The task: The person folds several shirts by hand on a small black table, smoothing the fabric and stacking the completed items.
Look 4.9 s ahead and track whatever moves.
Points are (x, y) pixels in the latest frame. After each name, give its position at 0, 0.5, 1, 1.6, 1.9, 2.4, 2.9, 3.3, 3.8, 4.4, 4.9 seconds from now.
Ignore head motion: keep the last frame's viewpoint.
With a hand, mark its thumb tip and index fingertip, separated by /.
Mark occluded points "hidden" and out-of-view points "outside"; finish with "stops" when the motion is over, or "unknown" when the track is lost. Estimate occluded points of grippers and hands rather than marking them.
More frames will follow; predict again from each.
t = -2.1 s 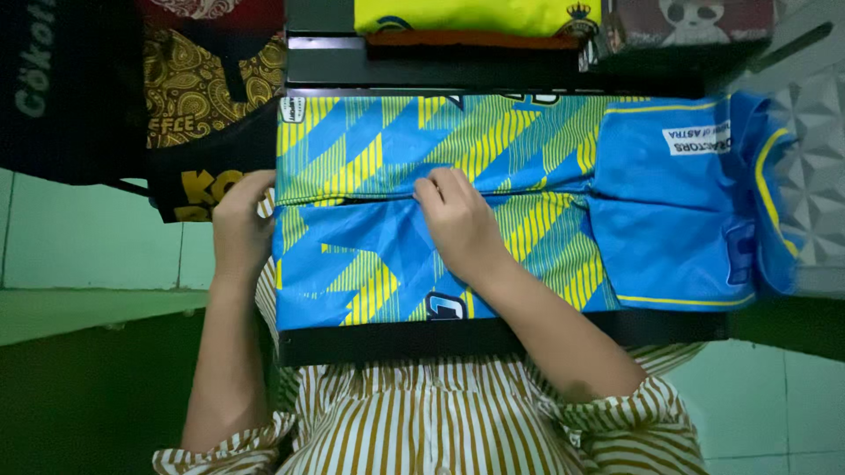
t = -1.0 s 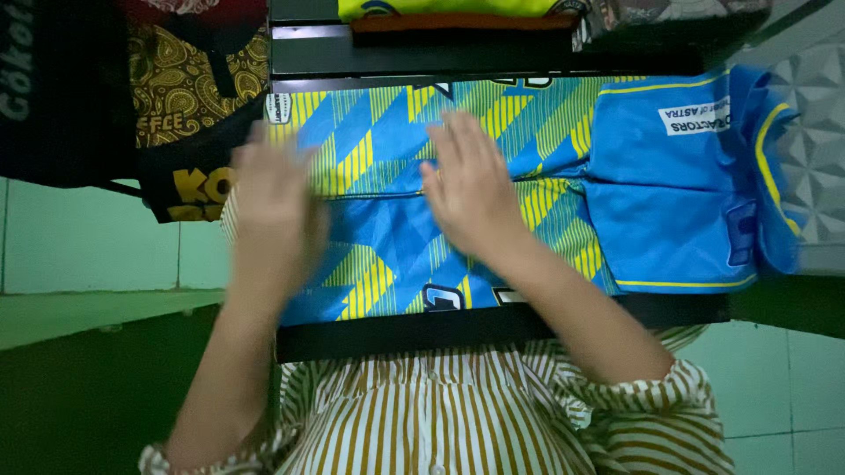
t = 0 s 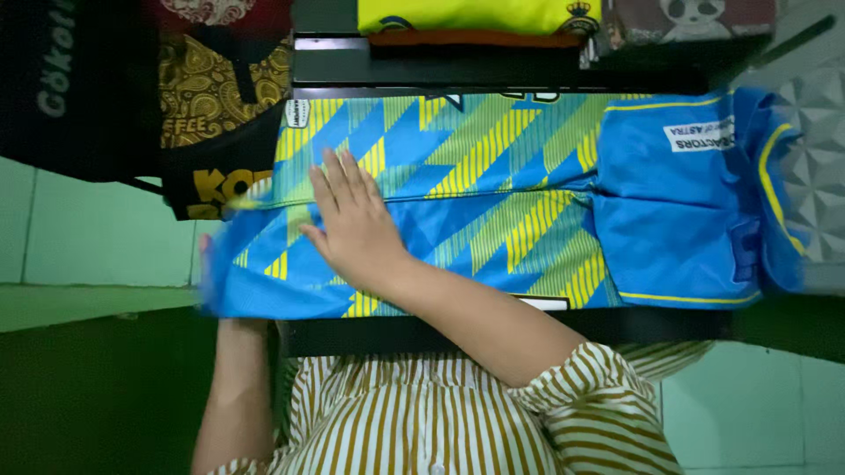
blue and yellow patterned jersey: (499, 202) (497, 197) (502, 202) (403, 200) (396, 202) (505, 200) (507, 190) (500, 192) stops
left hand: (228, 221)/(277, 204) (206, 204)/(240, 188) (245, 194)/(279, 197) (69, 194)/(85, 195) unknown
right hand: (300, 226)/(314, 162) (300, 231)/(305, 172) (294, 246)/(277, 202) (386, 219)/(402, 155) (385, 213)/(405, 153) (592, 151)/(549, 137) (587, 158)/(612, 132) (592, 187)/(616, 119) (595, 221)/(606, 132) (595, 287)/(597, 233) (571, 304)/(572, 287)

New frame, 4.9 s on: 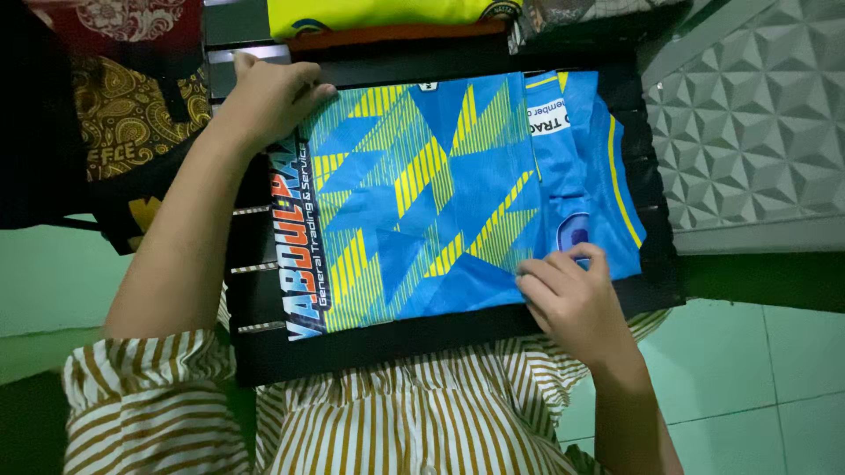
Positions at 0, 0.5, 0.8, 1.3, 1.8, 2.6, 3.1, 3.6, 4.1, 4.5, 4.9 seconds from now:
blue and yellow patterned jersey: (449, 201) (451, 198) (450, 200) (454, 200) (457, 198) (451, 203) (430, 202) (426, 203) (417, 198) stops
left hand: (330, 90)/(318, 88) (373, 166)/(348, 113) (377, 169)/(353, 116) (389, 175)/(368, 118) (389, 176)/(368, 120) (428, 265)/(407, 193) (466, 302)/(484, 258) (499, 315)/(509, 263) (539, 298)/(580, 264) (552, 279)/(557, 263) (565, 279)/(565, 265)
right hand: (525, 299)/(523, 283) (505, 94)/(543, 70) (495, 109)/(520, 105) (517, 124)/(566, 77) (479, 224)/(517, 167) (543, 230)/(570, 196) (540, 207)/(567, 168) (485, 138)/(478, 90) (573, 99)/(592, 47) (545, 115)/(575, 48) (567, 110)/(591, 64)

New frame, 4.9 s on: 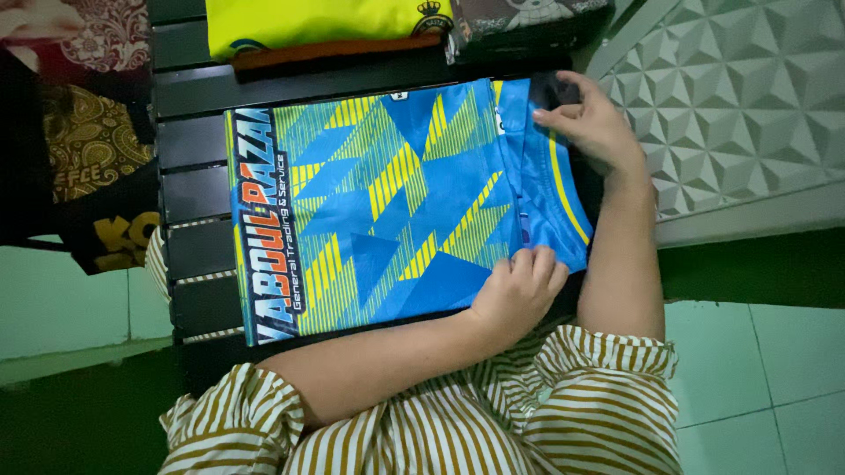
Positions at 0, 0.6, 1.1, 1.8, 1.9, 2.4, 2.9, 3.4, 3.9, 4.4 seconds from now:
blue and yellow patterned jersey: (400, 208) (400, 209) (408, 207) (368, 216) (370, 220) (345, 229) (365, 234) (399, 244) (400, 231) (399, 237)
left hand: (543, 283)/(542, 269) (547, 284)/(549, 270) (506, 293)/(501, 277) (325, 324)/(289, 286) (332, 320)/(308, 283) (298, 334)/(282, 309) (268, 261)/(248, 218) (287, 235)/(263, 233) (287, 220)/(260, 199) (301, 247)/(283, 242)
right hand: (537, 118)/(558, 73) (534, 111)/(519, 86) (544, 88)/(512, 62) (337, 128)/(334, 91) (345, 126)/(352, 104) (309, 126)/(316, 112) (434, 181)/(452, 163) (508, 243)/(520, 236) (505, 230)/(517, 226) (492, 271)/(505, 237)

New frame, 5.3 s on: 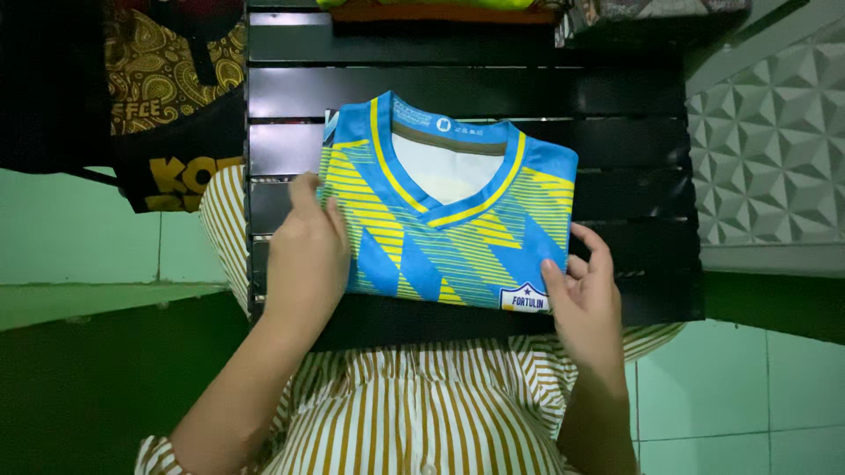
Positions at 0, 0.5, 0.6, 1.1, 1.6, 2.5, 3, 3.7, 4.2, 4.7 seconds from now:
left hand: (335, 203)/(314, 181) (296, 229)/(289, 230) (309, 251)/(304, 254) (329, 240)/(313, 242) (323, 210)/(292, 183) (423, 268)/(389, 203) (303, 260)/(301, 258) (313, 268)/(310, 268) (324, 280)/(306, 279) (328, 271)/(314, 271)
right hand: (547, 266)/(570, 228) (555, 276)/(590, 237) (555, 278)/(590, 239) (555, 244)/(588, 216) (563, 193)/(590, 176) (441, 262)/(458, 206) (556, 273)/(572, 265) (536, 292)/(563, 276) stops

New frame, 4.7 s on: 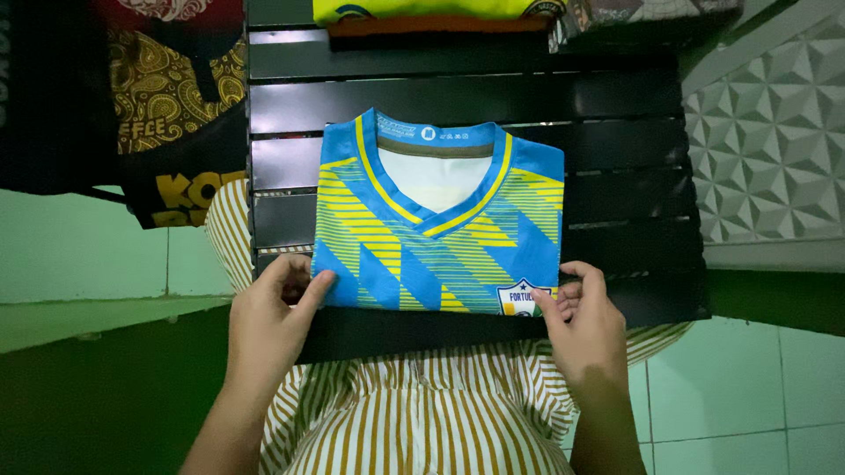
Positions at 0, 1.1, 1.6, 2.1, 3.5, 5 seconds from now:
blue and yellow patterned jersey: (440, 218) (439, 224) (447, 216) outside (438, 135) (418, 165)
neon yellow folded jersey: (436, 8) (436, 8) (436, 8) (436, 8) (436, 8) outside
left hand: (328, 275)/(314, 276) (359, 253)/(328, 246) (355, 236)/(349, 192) outside (337, 190)/(336, 128) outside
right hand: (535, 293)/(566, 270) (509, 272)/(542, 252) (547, 230)/(566, 178) outside (546, 200)/(579, 124) outside

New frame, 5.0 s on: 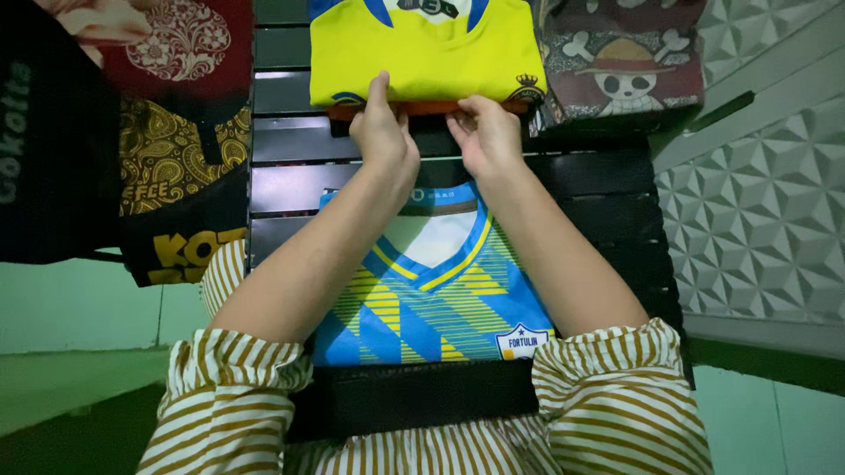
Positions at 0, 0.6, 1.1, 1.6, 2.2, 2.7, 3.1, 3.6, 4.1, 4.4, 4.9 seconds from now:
neon yellow folded jersey: (426, 49) (426, 23) hidden hidden (401, 58) (394, 62) (403, 69) (407, 98) stops
orange folded V-neck shirt: (426, 110) (423, 83) (412, 135) (416, 185) (405, 199) (398, 192) (392, 191) (396, 197) (405, 202) (430, 234) (425, 270)
left hand: (381, 76)/(380, 78) (393, 25)/(398, 9) unknown
right hand: (465, 99)/(469, 91) (447, 76)/(441, 70) (436, 169)/(429, 157) (453, 245)/(429, 251) (482, 272)/(483, 281) (469, 96)/(451, 63) (477, 107)/(457, 87) (487, 127)/(491, 105) (471, 181)/(471, 173) (524, 238)/(518, 215) (499, 261)/(521, 236)

